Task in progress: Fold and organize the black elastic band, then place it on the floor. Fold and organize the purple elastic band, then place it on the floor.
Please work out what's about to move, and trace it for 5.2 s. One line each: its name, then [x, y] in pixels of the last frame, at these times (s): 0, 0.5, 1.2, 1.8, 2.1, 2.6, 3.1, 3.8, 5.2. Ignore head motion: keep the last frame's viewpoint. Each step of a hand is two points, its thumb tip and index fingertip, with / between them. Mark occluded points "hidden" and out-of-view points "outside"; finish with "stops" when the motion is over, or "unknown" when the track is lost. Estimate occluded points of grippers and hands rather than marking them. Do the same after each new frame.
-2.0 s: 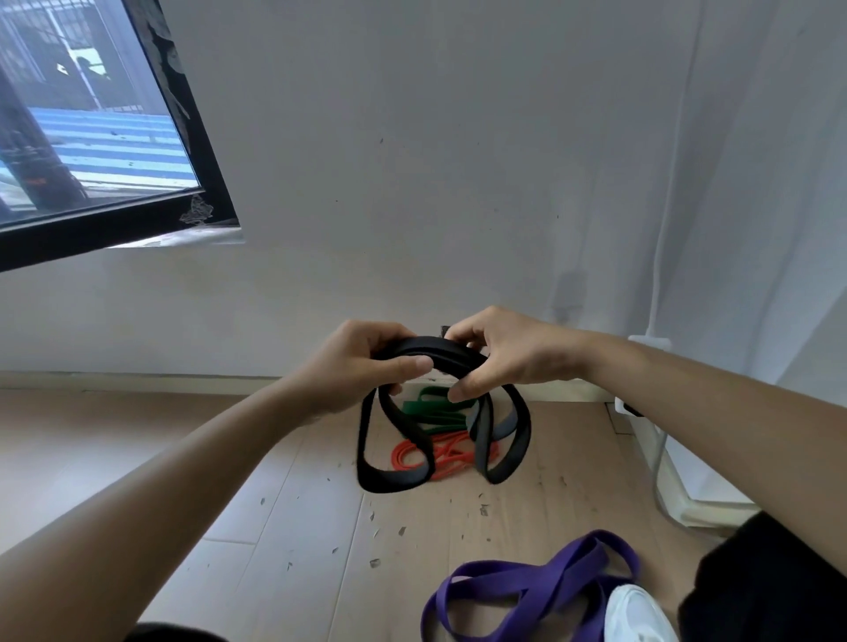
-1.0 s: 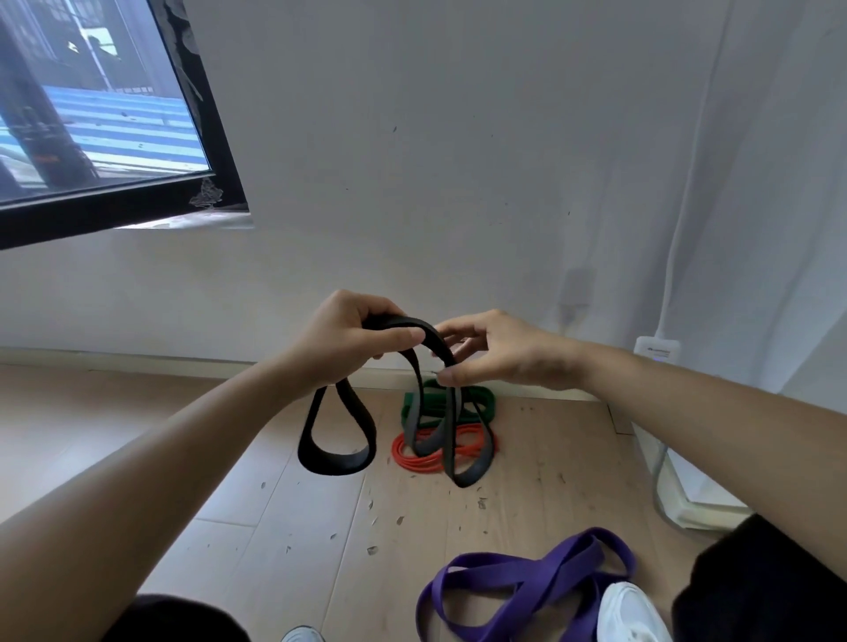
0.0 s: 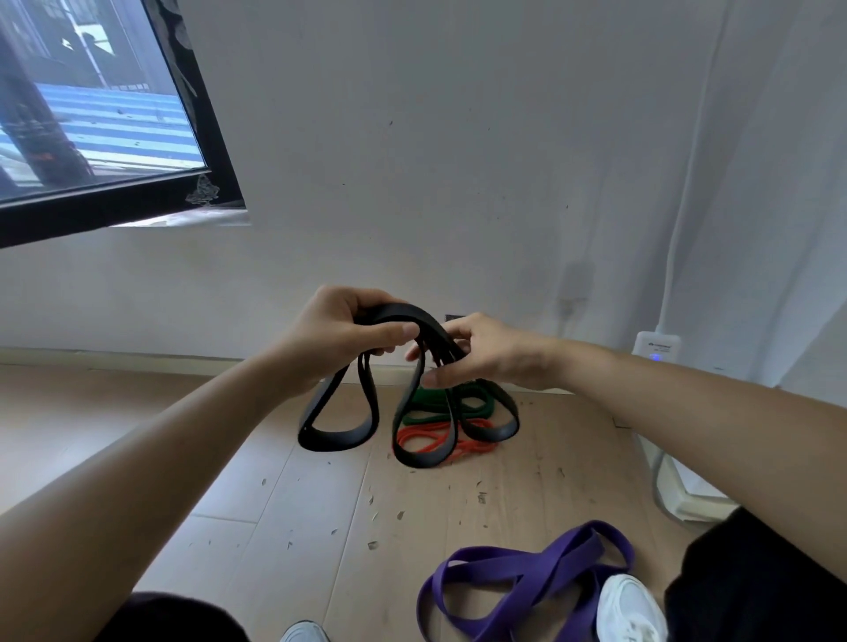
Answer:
black elastic band: [413, 320] [416, 335] [437, 347] [409, 370] [396, 394] [410, 391] [445, 456] [442, 488] [472, 504]
purple elastic band: [532, 577] [532, 577] [532, 577] [532, 577] [532, 577] [532, 577] [532, 577] [532, 577] [486, 621]
left hand: [413, 331]/[416, 319] [403, 358]/[400, 344] [407, 325]/[405, 322] [385, 338]/[386, 336] [386, 340]/[383, 338] [381, 335]/[376, 338] [407, 440]/[404, 445] [406, 493]/[403, 489] [393, 606]/[413, 585]
right hand: [423, 380]/[412, 363] [436, 353]/[430, 343] [436, 385]/[430, 359] [429, 381]/[408, 359] [396, 387]/[385, 381] [395, 409]/[411, 372] [456, 463]/[450, 445] [452, 504]/[451, 466] [534, 641]/[530, 621]

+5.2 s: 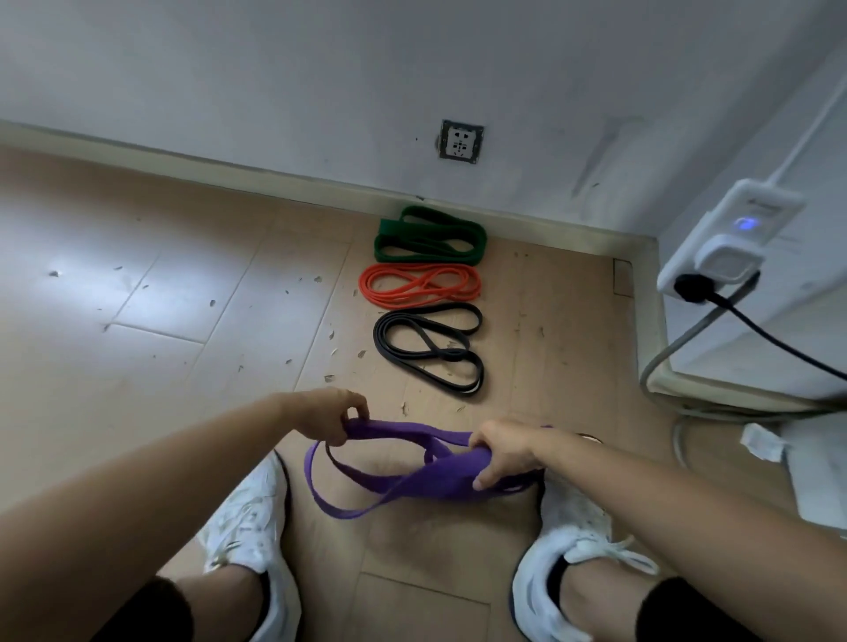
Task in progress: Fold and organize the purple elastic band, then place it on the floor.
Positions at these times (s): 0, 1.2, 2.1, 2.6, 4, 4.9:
purple elastic band: [430, 470] [214, 546] [359, 328] [352, 343] [582, 131] [528, 179]
left hand: [338, 440]/[362, 422] outside [349, 15]/[361, 37] outside [505, 152]/[503, 145] [528, 171]/[574, 179]

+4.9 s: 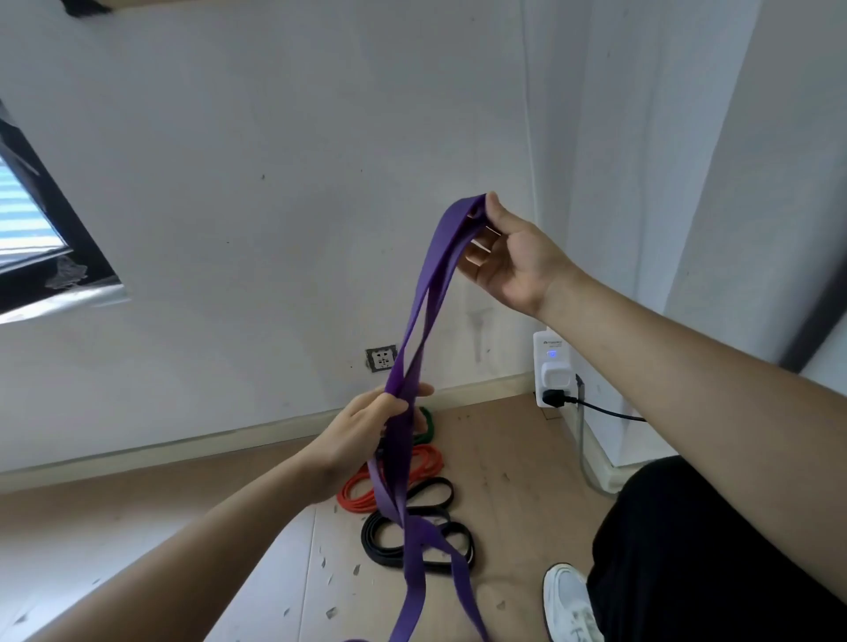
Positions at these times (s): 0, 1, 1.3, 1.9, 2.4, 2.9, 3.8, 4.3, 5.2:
purple elastic band: [401, 410] [295, 415] [324, 455] [344, 453] [318, 397] [322, 452] [323, 371] [345, 391] [365, 372]
left hand: [404, 401]/[430, 395] [287, 323]/[294, 306] [334, 365]/[341, 342] [357, 406]/[354, 389] [321, 330]/[320, 325] [340, 359]/[336, 334] [316, 363]/[312, 341] [341, 359]/[338, 337] [367, 383]/[335, 370]
right hand: [481, 196]/[470, 214] [461, 316]/[451, 311] [383, 348]/[372, 319] [353, 336]/[347, 325] [398, 253]/[385, 262] [346, 378]/[339, 367] [419, 269]/[414, 273] [351, 376]/[340, 344] [372, 285]/[356, 255]

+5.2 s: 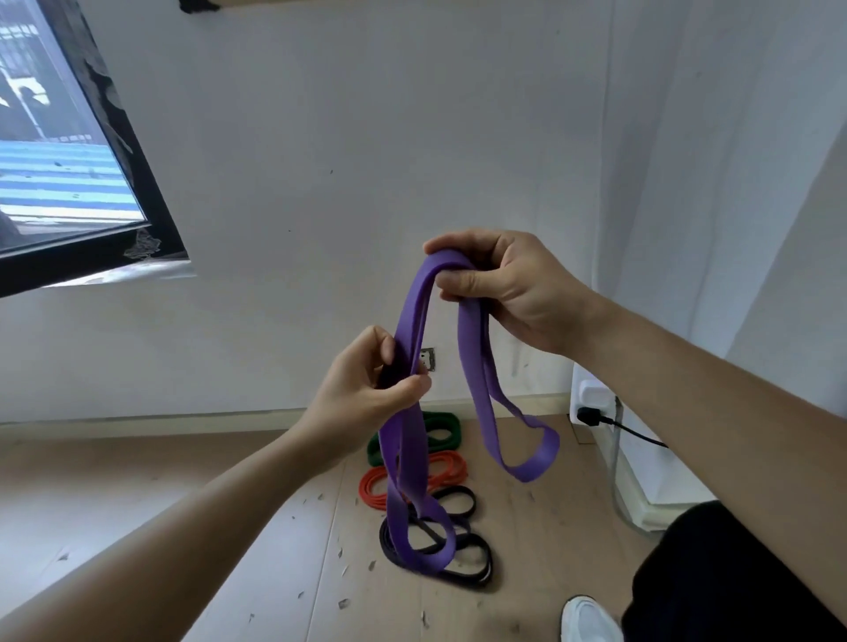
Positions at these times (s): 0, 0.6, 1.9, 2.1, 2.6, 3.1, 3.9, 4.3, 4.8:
purple elastic band: [423, 371] [422, 423] [436, 410] [426, 421] [418, 439] [450, 418] [461, 413] [462, 421] [460, 402]
left hand: [422, 381]/[393, 365] [398, 358]/[373, 334] [422, 363]/[426, 372] [413, 365]/[421, 366] [422, 377]/[425, 368] [388, 427]/[394, 419] [356, 421]/[341, 421] [317, 418]/[313, 423] [329, 379]/[337, 388]
right hand: [443, 285]/[429, 254] [480, 375]/[461, 355] [474, 327]/[456, 312] [473, 398]/[452, 366] [418, 376]/[413, 352] [458, 325]/[455, 307] [491, 332]/[489, 330] [491, 321]/[489, 320] [502, 315]/[503, 318]

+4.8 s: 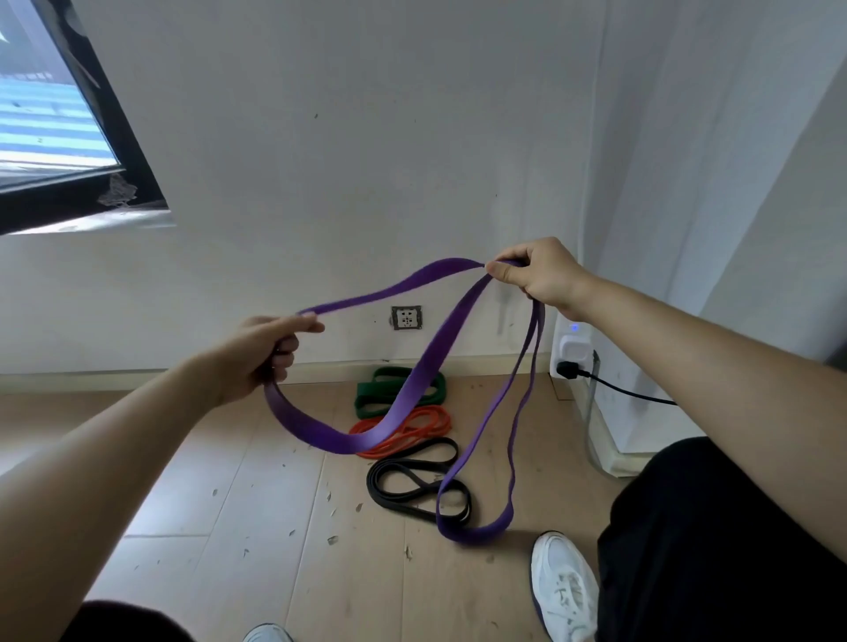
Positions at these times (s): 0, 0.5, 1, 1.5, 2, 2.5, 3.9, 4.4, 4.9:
purple elastic band: [443, 351] [446, 344] [437, 364] [427, 401] [389, 403] [361, 388] [365, 369] [353, 352] [389, 334]
left hand: [315, 325]/[323, 336] [276, 418]/[292, 402] [293, 443]/[309, 427] [387, 362]/[393, 331] [387, 335]/[381, 309] [316, 300]/[320, 288] [348, 274]/[345, 249] [378, 312]/[358, 255] [415, 335]/[402, 297]
right hand: [487, 266]/[488, 270] [511, 262]/[513, 268] [483, 294]/[477, 283] [392, 309]/[383, 288] [389, 336]/[377, 291] [372, 285]/[370, 275] [375, 308]/[369, 286] [349, 228]/[345, 206] [395, 192]/[389, 177]

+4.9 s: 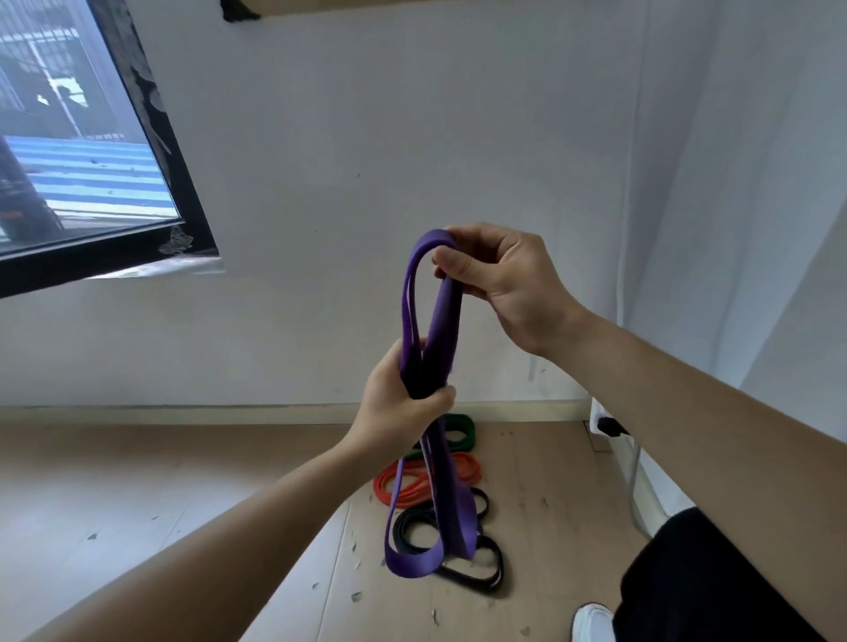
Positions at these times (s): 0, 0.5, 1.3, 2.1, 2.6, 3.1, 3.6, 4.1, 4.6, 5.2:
purple elastic band: [430, 390] [428, 385] [411, 416] [435, 388] [433, 360] [411, 417] [404, 423] [433, 415] [495, 450] [474, 465]
left hand: [454, 390]/[442, 352] [423, 420]/[429, 374] [415, 375]/[420, 350] [441, 383]/[443, 363] [429, 359]/[429, 352] [418, 355]/[417, 335] [415, 371]/[407, 341] [447, 405]/[411, 335] [520, 455]/[450, 384] [493, 481]/[458, 439]
right hand: [442, 257]/[434, 242] [529, 255]/[513, 250] [454, 403]/[434, 364] [442, 319]/[440, 318] [493, 332]/[486, 337] [428, 374]/[420, 358] [423, 384]/[415, 365] [436, 359]/[433, 333] [481, 365]/[464, 353] [494, 398]/[480, 388]

